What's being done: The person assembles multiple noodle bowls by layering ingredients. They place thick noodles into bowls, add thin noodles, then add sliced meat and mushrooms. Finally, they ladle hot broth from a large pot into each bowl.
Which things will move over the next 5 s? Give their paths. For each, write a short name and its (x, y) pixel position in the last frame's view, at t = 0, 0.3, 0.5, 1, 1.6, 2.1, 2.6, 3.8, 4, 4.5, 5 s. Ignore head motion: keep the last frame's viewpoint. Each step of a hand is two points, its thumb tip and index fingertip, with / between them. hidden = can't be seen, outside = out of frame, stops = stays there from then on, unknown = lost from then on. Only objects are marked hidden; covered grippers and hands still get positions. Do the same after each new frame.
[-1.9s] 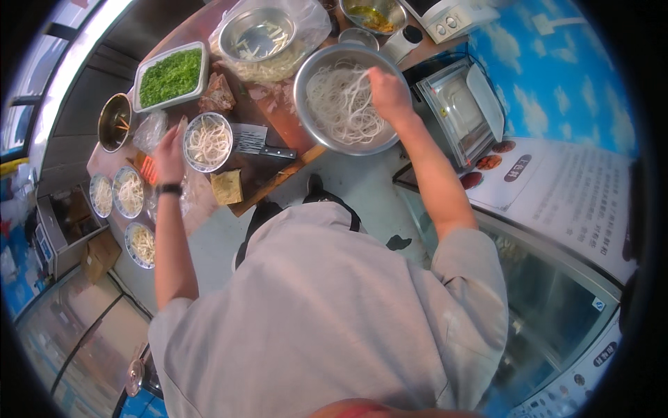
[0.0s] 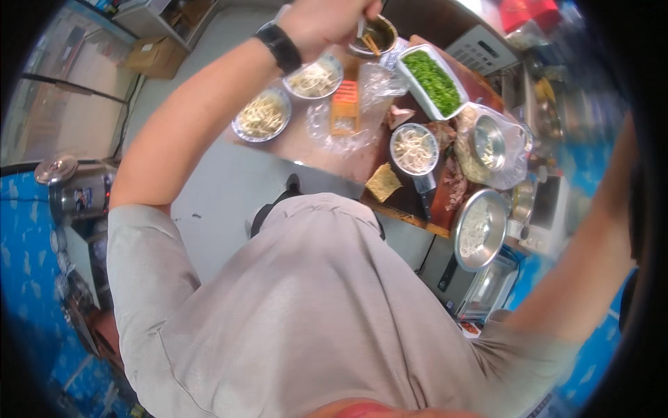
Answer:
handful of white noodles: hidden (281, 45) (263, 51) (234, 62) (250, 83) (261, 108) (263, 115) stops
left hand: outside/(392, 23) outside (249, 8)/(254, 13) (218, 45)/(226, 41) (240, 87)/(248, 84) (250, 118)/(252, 100) (254, 117)/(265, 107) (381, 150)/(377, 144) (378, 153)/(380, 141) (377, 165)/(381, 153) (374, 160)/(376, 150)

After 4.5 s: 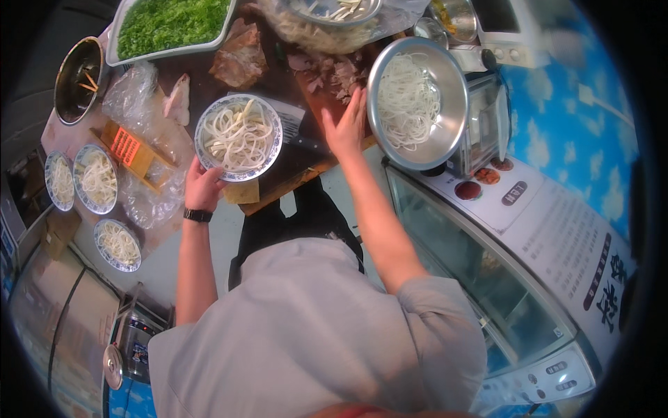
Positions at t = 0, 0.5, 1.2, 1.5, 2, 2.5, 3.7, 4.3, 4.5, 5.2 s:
blue-patterned noodle bowl: (239, 137) (235, 135) (234, 138) (239, 137) (257, 128) (259, 128) (219, 120) stops
handful of chopped meat slices: (336, 73) (337, 77) (335, 77) (327, 75) (267, 112) (257, 118) (222, 111) stops
small bunch of meat slices: (301, 63) (301, 63) (301, 63) (301, 63) (301, 63) (301, 63) (317, 61) (335, 77) (323, 89) (336, 94)
left hand: (219, 169)/(214, 146) (211, 171)/(207, 150) (211, 173)/(206, 151) (216, 172)/(212, 149) (247, 159)/(239, 129) (246, 160)/(238, 134) (206, 156)/(201, 139) (224, 178)/(202, 168) (251, 186)/(224, 169) (143, 248)/(142, 241)
right hand: (324, 112)/(362, 90) (337, 98)/(354, 79) (318, 89)/(352, 68) (314, 82)/(320, 67) (264, 121)/(262, 100) (261, 126)/(247, 112) (308, 67)/(313, 57) (317, 80)/(329, 59) (311, 85)/(320, 70) (328, 91)/(338, 80)

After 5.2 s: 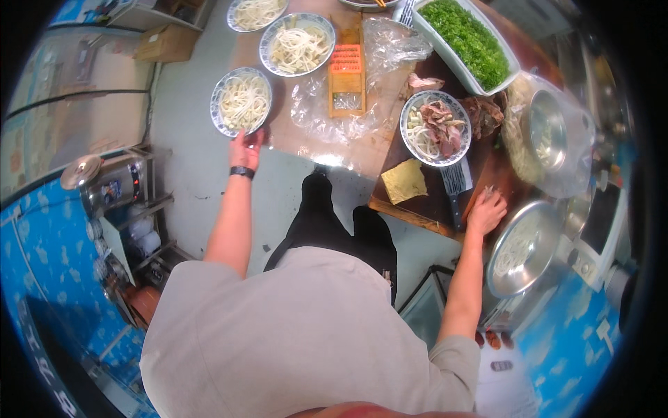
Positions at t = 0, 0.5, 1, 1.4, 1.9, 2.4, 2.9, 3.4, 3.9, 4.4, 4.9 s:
blue-patterned noodle bowl: (241, 101) (280, 128) (308, 126) stops
handful of white noodles: (243, 103) (283, 131) (306, 132) (307, 133) stops
small bunch of meat slices: (490, 194) (484, 180) (309, 108) stops
left hand: (245, 130)/(247, 125) (270, 163)/(272, 144) (288, 154)/(295, 137) (281, 159)/(292, 145) (418, 232)/(424, 226) (480, 203)/(485, 196) (454, 196)/(457, 192) (294, 129)/(296, 125) (307, 165)/(310, 156) (380, 198)/(380, 168) (290, 168)/(289, 158)
right hand: (485, 188)/(497, 188) (482, 173)/(484, 175) (349, 130)/(353, 116) (479, 198)/(486, 200) (464, 226)/(479, 217) (467, 228)/(475, 217) (470, 229)/(474, 222) (336, 142)/(342, 131) (459, 200)/(466, 191) (458, 193)/(467, 192) (433, 178)/(437, 171)

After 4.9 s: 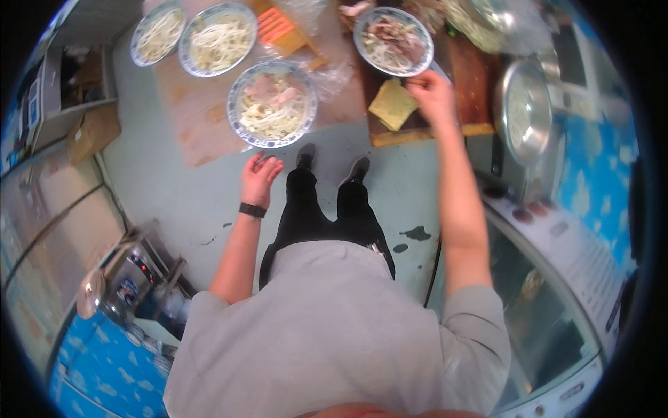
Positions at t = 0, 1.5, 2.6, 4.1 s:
glass refrigerator door: (501, 266) (516, 356) (517, 362) (392, 413)
metal tray of sliced meat: hidden hidden (478, 360) (406, 408)
bunch of large pork slices: hidden hidden (463, 325) (440, 363)
left hand: (271, 160)/(264, 152) (451, 349)/(469, 341) (444, 328)/(447, 319) (404, 368)/(413, 364)
right hand: (410, 89)/(409, 80) (488, 322)/(489, 313) (431, 336)/(436, 327) (413, 355)/(416, 351)

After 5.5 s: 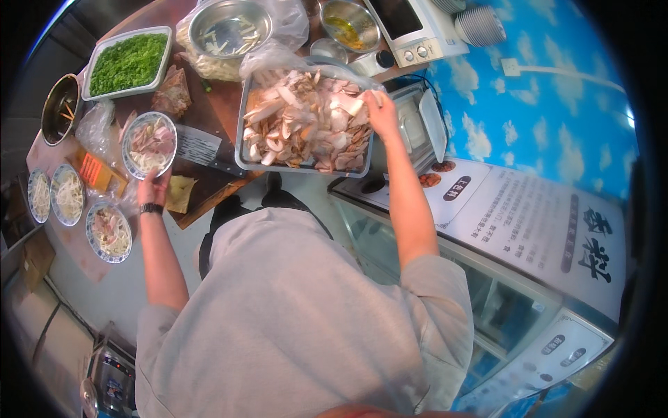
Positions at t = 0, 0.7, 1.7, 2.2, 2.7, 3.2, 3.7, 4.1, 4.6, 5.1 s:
blue-patterned noodle bowl: (149, 145) (173, 149) (262, 128) (242, 124) (227, 123) (222, 126) (209, 128) (200, 126) (172, 137) (150, 140)
handful of chopped meat slices: (152, 138) (184, 143) hidden hidden hidden hidden hidden hidden hidden hidden
bunch of large pork slices: (352, 106) (346, 94) (261, 138) (252, 131) (241, 137) (215, 138) (207, 136) (194, 127) (172, 138) (150, 141)
bunch of large pork slices: hidden hidden hidden hidden hidden hidden hidden hidden (343, 70) (360, 86)
left hand: (155, 170)/(152, 161) (178, 192)/(174, 172) (250, 164)/(239, 136) (235, 159)/(227, 134) (221, 162)/(216, 136) (214, 164)/(208, 140) (208, 167)/(202, 143) (198, 168)/(192, 143) (170, 178)/(170, 172) (151, 170)/(153, 167)
right hand: (366, 93)/(368, 96) (358, 91)/(359, 86) (252, 124)/(255, 117) (258, 118)/(269, 118) (252, 144)/(257, 141) (251, 110)/(258, 99) (221, 129)/(222, 104) (211, 129)/(211, 113) (333, 56)/(333, 50) (349, 91)/(359, 75)

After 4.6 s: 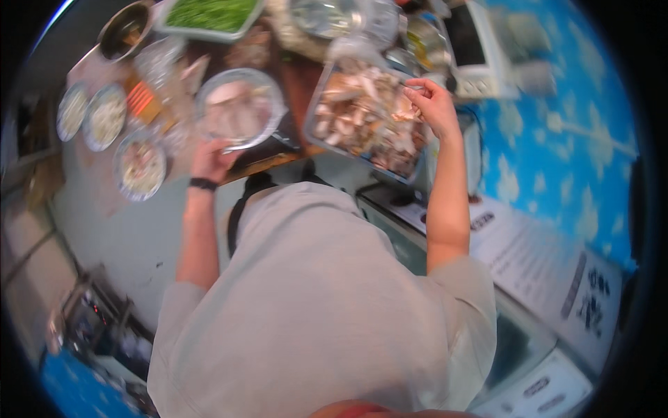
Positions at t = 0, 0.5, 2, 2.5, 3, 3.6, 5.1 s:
blue-patterned noodle bowl: (239, 109) (210, 95) stops
blue-patterned noodle bowl: (140, 166) (140, 166) (298, 116) (366, 127) (354, 115) (360, 124) (324, 126)
handful of white noodles: (143, 176) (143, 176) (277, 130) (345, 146) (335, 138) (333, 138) (293, 125)
small bunch of meat slices: (138, 157) (138, 157) (306, 100) hidden hidden hidden hidden
bunch of large pork slices: (237, 109) (210, 95) stops
bunch of large pork slices: (407, 107) (412, 116) (426, 109) (351, 123) (335, 113) (340, 113) (319, 128)
left hand: (224, 143)/(225, 137) (198, 125)/(200, 122) (275, 159)/(274, 135) (338, 158)/(331, 130) (329, 149)/(323, 122) (333, 154)/(325, 124) (291, 165)/(291, 143)
right hand: (404, 93)/(405, 86) (401, 118)/(414, 107) (438, 99)/(426, 94) (366, 101)/(364, 87) (352, 133)/(351, 113) (343, 120)/(337, 104) (397, 153)/(408, 133)

